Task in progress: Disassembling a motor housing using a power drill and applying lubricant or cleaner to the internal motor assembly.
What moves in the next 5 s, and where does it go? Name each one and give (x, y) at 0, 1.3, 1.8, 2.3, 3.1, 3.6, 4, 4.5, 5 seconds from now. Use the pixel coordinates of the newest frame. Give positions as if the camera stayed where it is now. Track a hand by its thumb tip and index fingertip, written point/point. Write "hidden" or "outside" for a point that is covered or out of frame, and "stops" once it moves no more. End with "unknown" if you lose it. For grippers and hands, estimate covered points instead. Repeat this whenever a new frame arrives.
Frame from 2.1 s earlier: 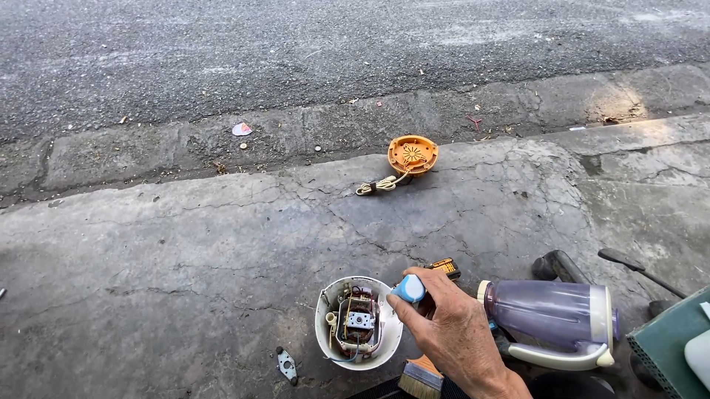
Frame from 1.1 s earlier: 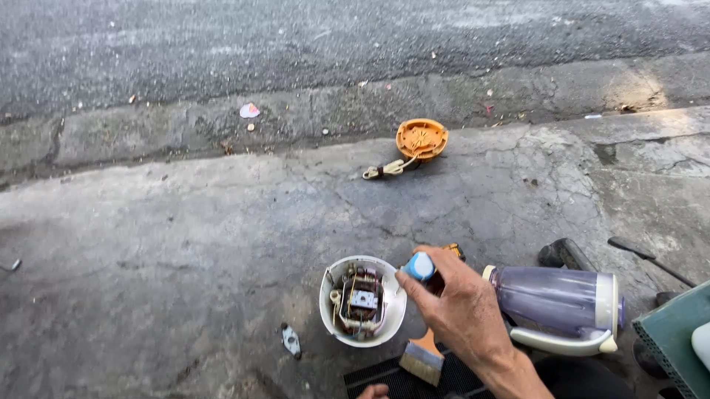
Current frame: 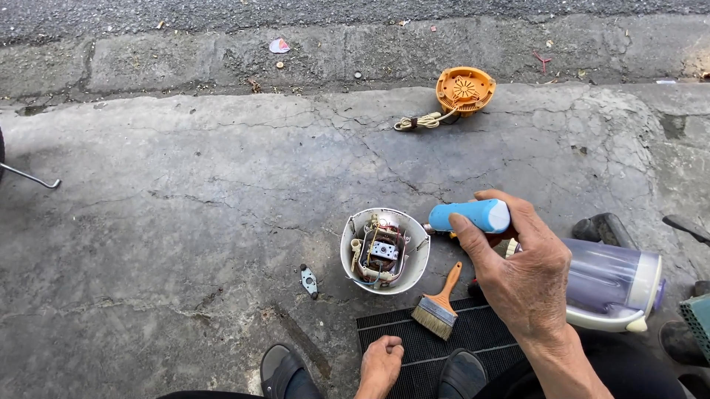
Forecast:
blue and white handheld flashlight: (468, 216) (430, 247) (438, 266) (427, 269) (426, 264) (429, 261) (430, 260) (436, 255) (456, 250)
white blender housing with exposed motor: (385, 250) (378, 257) (380, 265) (379, 263) (382, 265) (386, 247) stops
left hand: (396, 350)/(398, 346) (371, 300)/(366, 286) (371, 310)/(367, 291) (372, 307)/(368, 289) (376, 308)/(368, 285) (383, 287)/(354, 272) (360, 277)/(353, 270) (353, 270)/(353, 272) (349, 263)/(346, 242)
right hand: (456, 229)/(477, 200) (415, 262)/(428, 231) (422, 279)/(440, 251) (413, 283)/(428, 252) (414, 281)/(428, 247) (418, 275)/(433, 245) (419, 275)/(434, 245) (423, 269)/(441, 239) (443, 263)/(463, 235)

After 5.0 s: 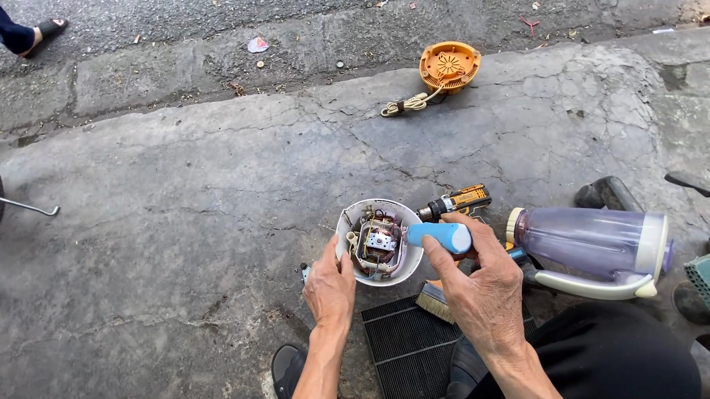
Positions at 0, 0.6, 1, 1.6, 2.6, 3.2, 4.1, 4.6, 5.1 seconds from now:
blue and white handheld flashlight: (439, 236) (445, 240) (440, 233) (439, 229) (440, 229) (440, 228) (405, 224) (405, 217) (393, 192)
left hand: (344, 257)/(338, 236) (345, 216)/(342, 204) (365, 221)/(361, 211) (361, 218)/(360, 219) (358, 216)/(358, 209) (332, 234)/(327, 223) (359, 275)/(352, 275) (337, 274)/(334, 263) (323, 274)/(319, 253)
right hand: (427, 251)/(446, 219) (432, 263)/(451, 224) (426, 256)/(444, 221) (426, 252)/(444, 218) (427, 248)/(444, 217) (428, 245)/(445, 214) (397, 245)/(404, 208) (395, 236)/(405, 200) (382, 210)/(389, 175)

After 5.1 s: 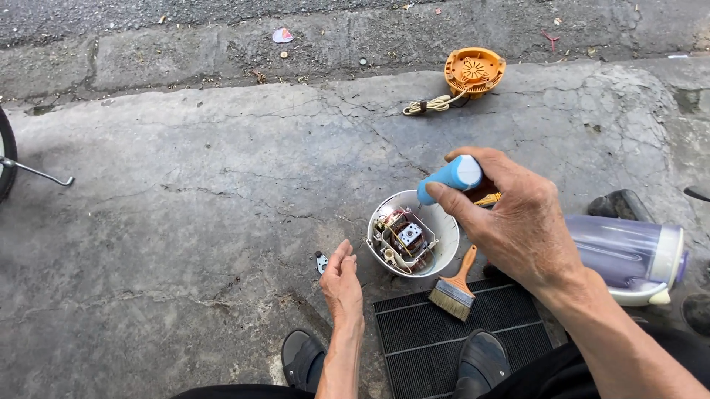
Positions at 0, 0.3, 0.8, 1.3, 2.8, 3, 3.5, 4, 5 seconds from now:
blue and white handheld flashlight: (450, 180) (443, 177) (447, 170) (444, 175) (453, 177) (450, 180) (433, 213) (421, 221) (418, 223)
white blender housing with exposed motor: (413, 234) (413, 234) (418, 230) (416, 229) (408, 225) (405, 224) (409, 246) (396, 251) (403, 253)
left hand: (349, 261)/(346, 242) (349, 255)/(347, 238) (375, 227)/(377, 219) (371, 233)/(374, 219) (377, 221)/(375, 217) (374, 223)/(371, 221) (375, 247)/(373, 243) (370, 256)/(365, 255) (375, 263)/(370, 259)
right hand: (438, 196)/(448, 163) (434, 188)/(440, 167) (434, 188)/(443, 161) (431, 192)/(443, 166) (442, 194)/(449, 170) (440, 197)/(447, 173) (424, 231)/(428, 205) (415, 237)/(417, 210) (413, 241)/(414, 212)

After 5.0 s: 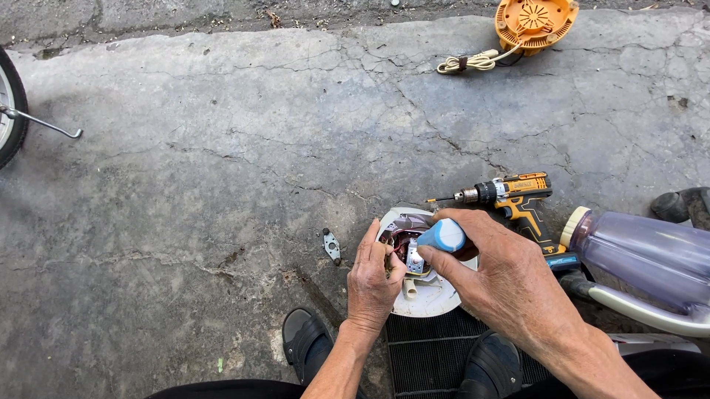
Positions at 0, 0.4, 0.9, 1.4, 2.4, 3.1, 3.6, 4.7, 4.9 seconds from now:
blue and white handheld flashlight: (442, 236) (455, 219) (459, 216) (462, 214) (469, 205) (476, 199) (480, 199) (457, 233) (450, 241)
white blender housing with exposed motor: (422, 263) (421, 257) (417, 255) (412, 247) (403, 223) (405, 221) (403, 225) stops
left hand: (392, 259)/(387, 256) (395, 253)/(390, 246) (387, 250)/(385, 240) (382, 239)/(379, 226) (375, 214)/(373, 209) (376, 210)/(375, 208) (374, 210)/(371, 212) (363, 248)/(358, 230) (362, 250)/(358, 230)
right hand: (432, 260)/(438, 222) (441, 242)/(456, 204) (444, 240)/(460, 199) (448, 236)/(462, 199) (455, 227)/(470, 192) (461, 219)/(473, 187) (463, 222)/(478, 184) (443, 255)/(452, 222) (437, 264)/(442, 234)

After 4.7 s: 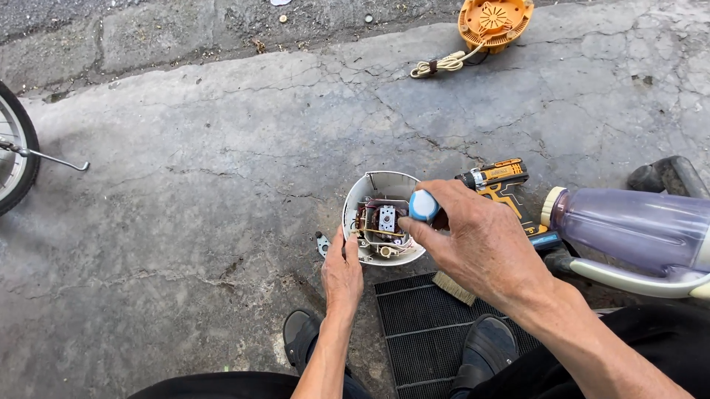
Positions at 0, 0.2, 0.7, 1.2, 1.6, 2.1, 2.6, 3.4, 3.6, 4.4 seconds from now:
blue and white handheld flashlight: (423, 206) (417, 215) (408, 222) (401, 230) (404, 234) (400, 243) (391, 257) (389, 255) stops
right hand: (412, 227)/(418, 198) (407, 237)/(411, 210) (398, 243)/(400, 214) (394, 252)/(391, 227) (401, 253)/(398, 233) (399, 264)/(388, 235) (391, 280)/(378, 249) (389, 275)/(377, 244) stops

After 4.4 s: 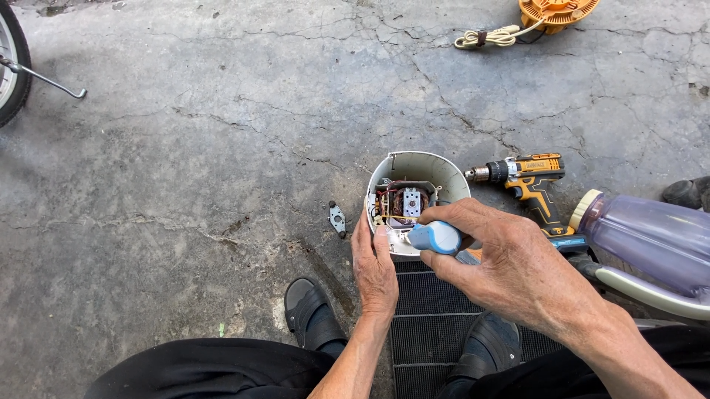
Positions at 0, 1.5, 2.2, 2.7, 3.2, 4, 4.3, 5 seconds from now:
blue and white handheld flashlight: (435, 237) (432, 241) (441, 233) (430, 231) (428, 221) (424, 232) (424, 228) (451, 196)
white blender housing with exposed motor: (416, 204) (415, 204) (414, 203) (414, 205) (417, 208) (412, 200) (411, 199) (415, 224)
left hand: (380, 231)/(366, 208) (379, 234)/(365, 212) (379, 233)/(364, 213) (375, 236)/(364, 213) (373, 236)/(366, 213) (372, 234)/(364, 210) (370, 234)/(362, 211) (376, 259)/(364, 232)
right hand: (436, 261)/(423, 223) (434, 266)/(418, 225) (443, 255)/(430, 218) (432, 256)/(422, 213) (428, 244)/(420, 206) (429, 258)/(416, 220) (428, 257)/(415, 215) (445, 222)/(447, 179)

